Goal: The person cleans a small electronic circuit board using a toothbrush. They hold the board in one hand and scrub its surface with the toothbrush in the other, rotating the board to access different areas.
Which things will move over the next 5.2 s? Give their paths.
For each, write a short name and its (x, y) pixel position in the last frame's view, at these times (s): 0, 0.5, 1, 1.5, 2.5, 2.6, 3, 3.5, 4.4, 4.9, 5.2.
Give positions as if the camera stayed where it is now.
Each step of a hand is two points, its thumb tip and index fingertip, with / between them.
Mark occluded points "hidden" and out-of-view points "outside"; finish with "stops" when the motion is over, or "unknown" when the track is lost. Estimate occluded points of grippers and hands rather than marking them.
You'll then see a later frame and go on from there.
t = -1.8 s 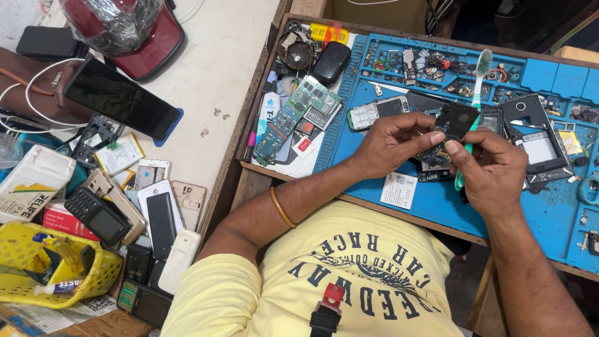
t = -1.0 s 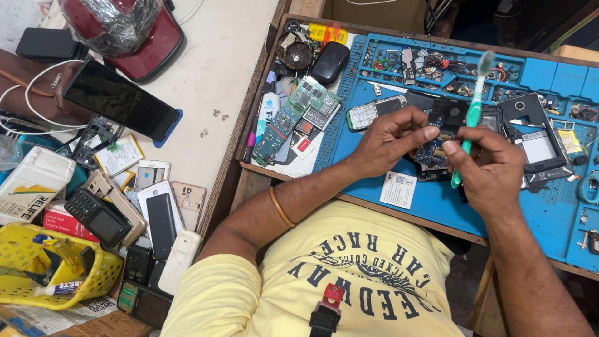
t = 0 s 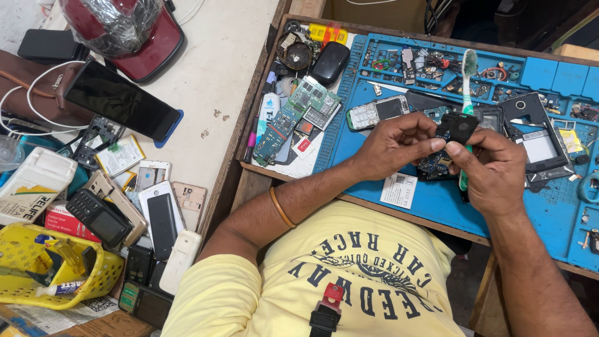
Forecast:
small blue circuit board with black end: (446, 146) (445, 145) (431, 118) (398, 92) (388, 108) (390, 110) (401, 120) (405, 121) (404, 127) (403, 124) (401, 122)
green and white toothbrush: (467, 114) (468, 114) (465, 116) (455, 118) (442, 139) (448, 137) (433, 148) (431, 150) (447, 141) (449, 140) (465, 138)
left hand: (436, 145)/(435, 140) (435, 144)/(440, 139) (420, 117)/(418, 121) (392, 91)/(394, 81) (383, 82)/(392, 81) (387, 85)/(398, 80) (397, 91)/(419, 70) (399, 90)/(427, 77) (397, 90)/(430, 83) (395, 88)/(428, 79) (394, 86)/(427, 77)
right hand: (451, 147)/(453, 145) (449, 147)/(454, 152) (445, 142)/(445, 136) (457, 140)/(467, 105) (448, 146)/(445, 131) (453, 140)/(455, 132) (437, 148)/(445, 148) (435, 152)/(446, 153) (448, 143)/(469, 145) (453, 141)/(474, 144) (471, 136)/(487, 143)

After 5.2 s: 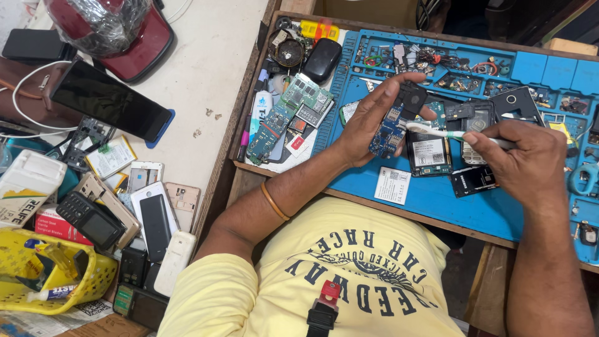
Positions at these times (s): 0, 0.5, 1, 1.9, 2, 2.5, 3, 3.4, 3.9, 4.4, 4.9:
green and white toothbrush: (461, 136) (429, 151) (453, 146) (440, 136) (441, 137) (432, 142) (429, 147) (440, 142) (427, 147) (420, 152) (442, 136)
left hand: (390, 84)/(423, 75) (398, 86)/(429, 80) (393, 87)/(424, 81) (399, 90)/(428, 89) (400, 91)/(428, 92) (391, 86)/(420, 82) (386, 79)/(416, 75) (385, 79)/(413, 73) (382, 77)/(410, 74) (393, 84)/(418, 84) (391, 88)/(406, 78)
right hand: (466, 133)/(482, 140) (437, 153)/(449, 154) (461, 145)/(474, 148) (449, 140)/(469, 144) (443, 137)/(464, 145) (440, 143)/(455, 145) (436, 148)/(453, 154) (447, 143)/(469, 147) (434, 149)/(448, 150) (430, 152)/(448, 156) (432, 146)/(440, 129)

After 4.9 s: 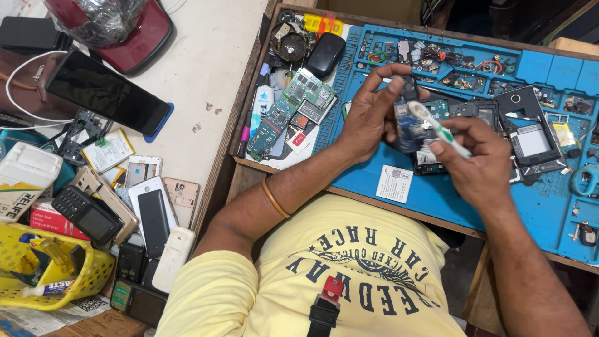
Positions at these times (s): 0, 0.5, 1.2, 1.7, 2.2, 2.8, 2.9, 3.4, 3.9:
small blue circuit board with black end: (410, 114) (452, 121) (452, 140) (443, 97) (432, 82) (437, 89) (438, 87) (426, 76) (430, 78)
green and white toothbrush: (443, 133) (537, 117) (538, 127) (521, 98) (446, 116) (451, 113) (454, 112) (452, 110) (455, 105)
left hand: (393, 84)/(408, 74) (426, 150)/(440, 106) (420, 169)/(452, 124) (403, 85)/(428, 83) (384, 76)/(405, 82) (393, 82)/(419, 85) (392, 83)/(417, 86) (385, 74)/(408, 79) (387, 77)/(410, 82)
right hand: (433, 144)/(441, 126) (472, 131)/(483, 107) (478, 134)/(488, 111) (483, 122)/(514, 94) (459, 123)/(464, 114) (466, 123)/(469, 115) (467, 127)/(471, 112) (467, 128)/(467, 111) (468, 123)/(470, 109)

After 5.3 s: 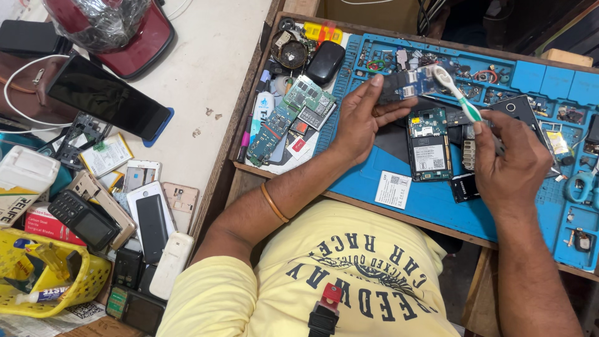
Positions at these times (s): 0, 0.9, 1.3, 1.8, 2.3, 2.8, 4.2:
small blue circuit board with black end: (412, 84) (428, 115) (438, 128) (436, 139) (398, 92) (407, 106) (390, 86)
green and white toothbrush: (470, 110) (496, 110) (478, 109) (493, 104) (455, 124) (440, 127) (438, 128)
left hand: (376, 79)/(397, 87) (392, 90)/(408, 102) (406, 103)/(428, 113) (437, 164)/(448, 129) (387, 85)/(412, 79) (399, 104)/(420, 90) (389, 88)/(396, 69)
right hand: (479, 124)/(488, 118) (482, 132)/(485, 119) (474, 133)/(474, 126) (476, 134)/(481, 128) (470, 148)/(472, 125) (451, 150)/(453, 128) (449, 150)/(451, 127)

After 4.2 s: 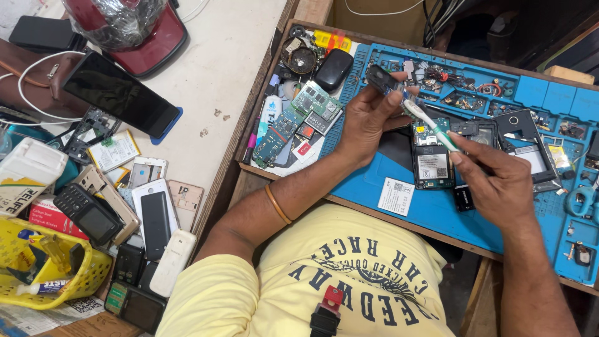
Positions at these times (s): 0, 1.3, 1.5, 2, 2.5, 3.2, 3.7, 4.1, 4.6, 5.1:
small blue circuit board with black end: (397, 94) (406, 99) (412, 108) (408, 103) (413, 109) (415, 118) (421, 116) (432, 132) (439, 152) (441, 154)
green and white toothbrush: (443, 137) (464, 137) (456, 127) (462, 122) (478, 113) (449, 142) (477, 123) (507, 123) (478, 141) (471, 147)
left hand: (397, 96)/(403, 78) (416, 117)/(407, 88) (424, 127)/(417, 94) (420, 121)/(411, 90) (424, 128)/(418, 96) (421, 134)/(427, 107) (421, 132)/(432, 102) (420, 113)/(446, 145) (435, 135)/(439, 163) (438, 146)/(448, 164)
right hand: (453, 158)/(455, 136) (475, 156)/(480, 135) (464, 146)/(469, 128) (469, 144)/(476, 123) (481, 135)/(490, 115) (462, 159)/(463, 136) (482, 146)/(487, 126) (481, 151)/(484, 147) (451, 156)/(454, 142) (449, 158)/(454, 145)

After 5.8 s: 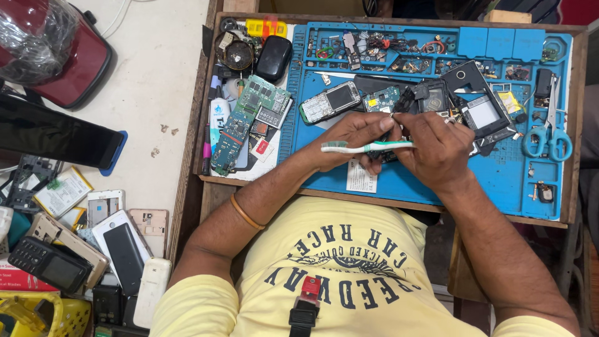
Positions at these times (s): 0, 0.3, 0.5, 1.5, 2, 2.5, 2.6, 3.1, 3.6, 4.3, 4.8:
small blue circuit board with black end: (396, 126) (394, 124) (390, 113) (393, 114) (385, 104) (385, 108) (385, 109) (389, 121) (370, 100) (356, 89) (356, 81)
green and white toothbrush: (382, 146) (387, 144) (485, 88) (415, 88) (421, 78) (405, 108) (391, 116) (406, 97) (430, 74) (411, 93) (403, 94)
left hand: (387, 121)/(396, 142) (385, 117)/(401, 138) (376, 107)/(398, 116) (387, 125)/(398, 106) (375, 113)/(389, 101) (376, 119)/(378, 94) (376, 121)/(380, 97) (381, 123)/(389, 108) (370, 102)/(376, 95) (341, 82)/(361, 73) (344, 84)/(365, 71)
right hand: (393, 127)/(400, 116) (394, 123)/(402, 115) (427, 99)/(433, 90) (400, 120)/(408, 110) (402, 120)/(407, 106) (399, 122)/(402, 107) (396, 124)/(397, 106) (414, 107)/(416, 103) (445, 93)/(429, 94) (420, 110)/(424, 97) (428, 107)/(414, 93)

